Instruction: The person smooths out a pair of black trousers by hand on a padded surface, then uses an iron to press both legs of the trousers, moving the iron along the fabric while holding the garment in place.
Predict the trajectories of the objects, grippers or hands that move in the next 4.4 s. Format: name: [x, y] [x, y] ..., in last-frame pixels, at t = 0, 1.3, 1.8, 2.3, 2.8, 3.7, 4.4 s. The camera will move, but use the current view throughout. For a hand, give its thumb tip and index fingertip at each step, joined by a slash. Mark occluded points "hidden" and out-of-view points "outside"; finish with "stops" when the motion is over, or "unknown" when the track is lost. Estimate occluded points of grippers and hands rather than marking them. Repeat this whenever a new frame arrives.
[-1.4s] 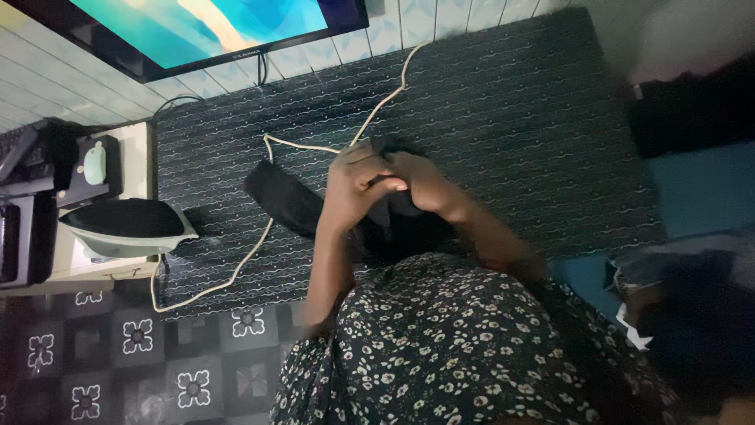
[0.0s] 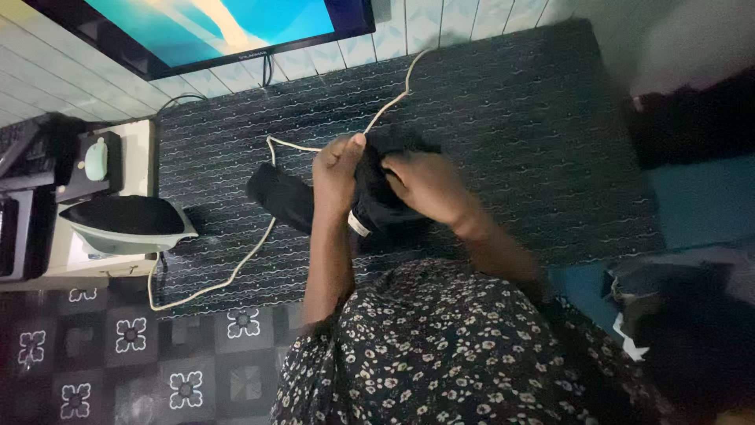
black trousers: [380, 203] [381, 208] [374, 207] [386, 209] [392, 193] [380, 201] [395, 218]
left hand: [360, 135]/[355, 160] [366, 159]/[354, 153] [345, 151]/[338, 145] [376, 167]/[370, 148] [356, 172]/[345, 155] [315, 141]/[311, 134] [395, 176]/[375, 173]
right hand: [392, 179]/[388, 167] [384, 171]/[388, 148] [393, 218]/[401, 202] [404, 184]/[385, 151] [426, 135]/[416, 130] [403, 184]/[420, 178] [412, 190]/[415, 183]

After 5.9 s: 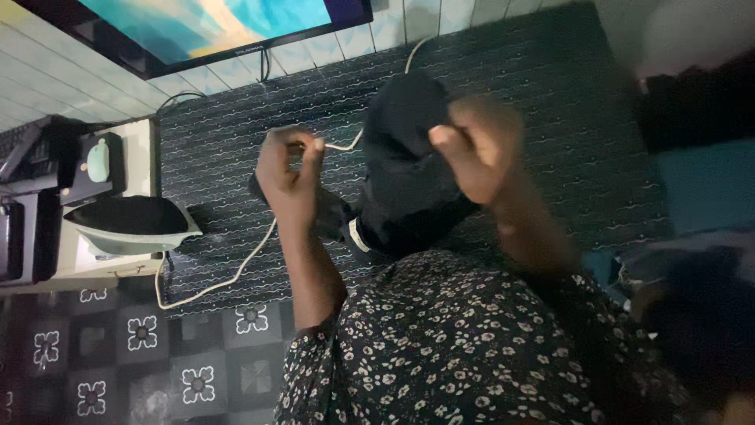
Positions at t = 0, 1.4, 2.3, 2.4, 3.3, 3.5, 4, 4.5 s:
black trousers: [403, 183] [392, 208] [388, 215] [388, 213] [399, 205] [391, 194] [386, 220] [387, 223]
left hand: [322, 138]/[308, 140] [369, 166]/[374, 137] [392, 169]/[385, 151] [391, 171]/[383, 152] [383, 151]/[366, 143] [323, 120]/[314, 120] [373, 138]/[361, 126] [399, 160]/[383, 144]
right hand: [436, 128]/[450, 139] [403, 175]/[405, 156] [390, 183]/[377, 168] [397, 180]/[384, 161] [398, 144]/[400, 132] [418, 133]/[424, 132] [371, 188]/[386, 154] [390, 187]/[385, 165]

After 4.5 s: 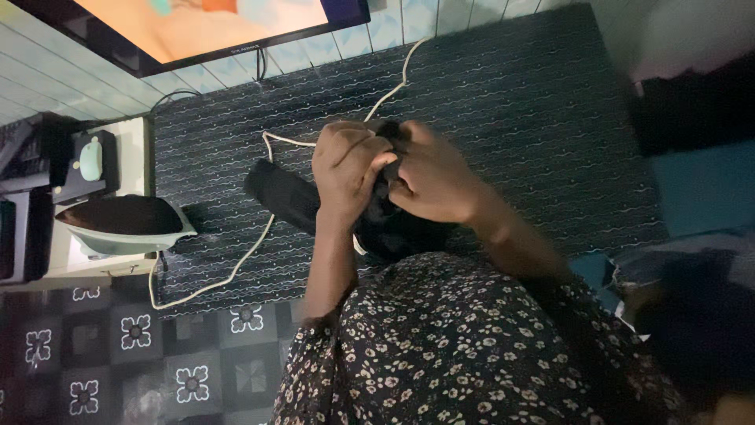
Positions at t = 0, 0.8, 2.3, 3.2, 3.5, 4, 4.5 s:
black trousers: [387, 222] [392, 190] [401, 204] [389, 218] [390, 217] [391, 188] [402, 209]
left hand: [400, 159]/[384, 143] [356, 146]/[367, 105] [392, 159]/[395, 140] [397, 159]/[398, 149] [397, 155]/[394, 131] [342, 148]/[336, 141] [394, 160]/[385, 131]
right hand: [391, 187]/[386, 165] [419, 129]/[420, 148] [420, 155]/[429, 154] [393, 204]/[376, 174] [392, 195]/[375, 173] [475, 103]/[474, 92] [409, 150]/[418, 141]

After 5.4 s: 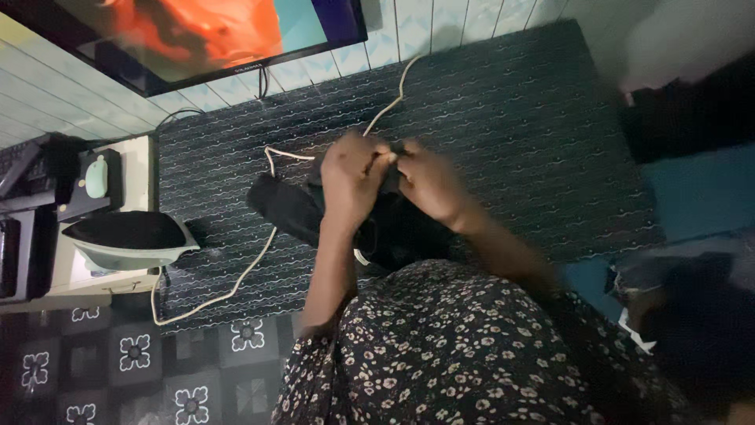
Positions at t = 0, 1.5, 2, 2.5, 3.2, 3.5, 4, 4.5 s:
black trousers: [389, 224] [392, 215] [406, 223] [413, 208] [402, 203] [409, 180] [438, 155] [433, 149]
left hand: [393, 156]/[383, 151] [340, 179]/[333, 173] [342, 215]/[342, 190] [301, 218]/[296, 213] [383, 212]/[359, 190] [359, 208]/[355, 193] [421, 225]/[405, 182] [422, 204]/[398, 208]
right hand: [403, 180]/[396, 169] [401, 188]/[398, 150] [370, 203]/[344, 195] [379, 202]/[365, 180] [459, 188]/[473, 184] [489, 171]/[498, 177] [529, 110]/[515, 112] [502, 83]/[498, 83]

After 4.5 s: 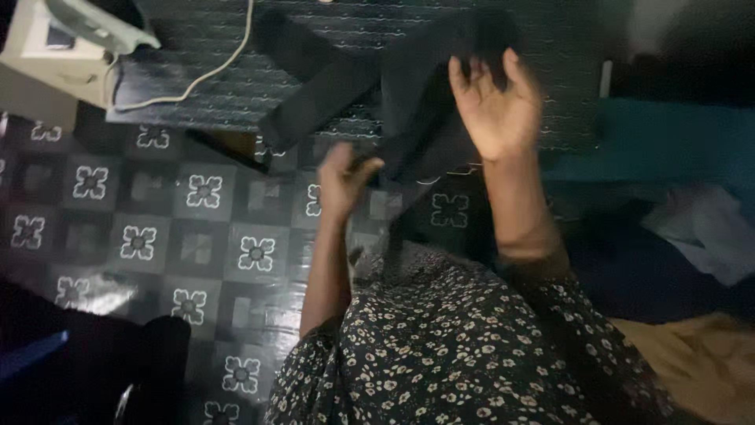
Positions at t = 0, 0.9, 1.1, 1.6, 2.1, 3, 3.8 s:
black trousers: [413, 100] [284, 239] [293, 235] [294, 196] [307, 141] [338, 151] [366, 127]
left hand: [382, 162]/[355, 159] [240, 162]/[224, 153] [261, 197]/[226, 189] [183, 213]/[183, 200] [193, 160]/[195, 149] [266, 157]/[261, 145] [301, 152]/[297, 143]
right hand: [512, 55]/[508, 51] [272, 204]/[246, 160] [277, 148]/[256, 138] [338, 90]/[328, 83] [369, 55]/[372, 43] [280, 65]/[285, 38] [321, 16]/[332, 8]

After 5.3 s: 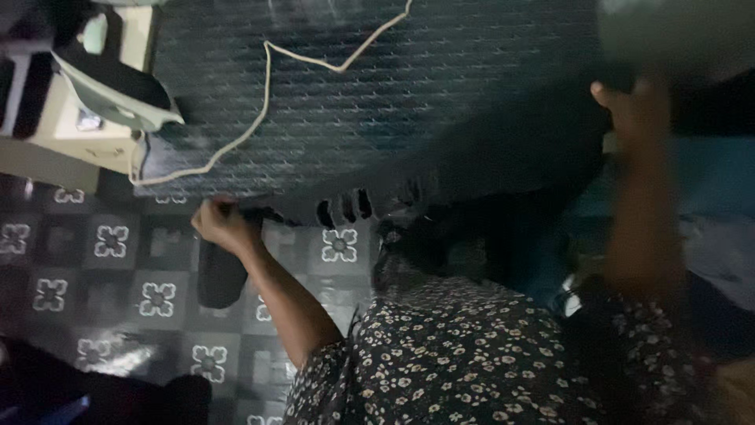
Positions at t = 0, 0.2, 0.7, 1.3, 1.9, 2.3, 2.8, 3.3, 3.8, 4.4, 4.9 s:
black trousers: [466, 165] [455, 148] [454, 148] [446, 121] [468, 107] [442, 123] [442, 123] [470, 132] [488, 138] stops
white electric iron: [116, 92] [116, 92] [116, 92] [116, 92] [116, 92] [116, 92] [98, 130] [102, 142] [70, 115] [3, 131] [117, 142]
left hand: [226, 202]/[226, 202] [253, 136]/[241, 127] [352, 128]/[320, 105] [256, 172]/[222, 176] [233, 156]/[191, 147] [207, 179]/[181, 176] [198, 161]/[150, 158] [139, 147]/[98, 143] [104, 134]/[58, 125] [39, 185]/outside [84, 176]/[14, 175]
right hand: [589, 84]/[639, 56] [560, 63]/[627, 36] [499, 121]/[535, 93] [530, 90]/[568, 58] [457, 136]/[468, 105] [457, 136]/[471, 99] [301, 186]/[296, 159] [317, 178]/[312, 167] [322, 207]/[318, 200] [297, 170]/[267, 136] [306, 214]/[304, 173]

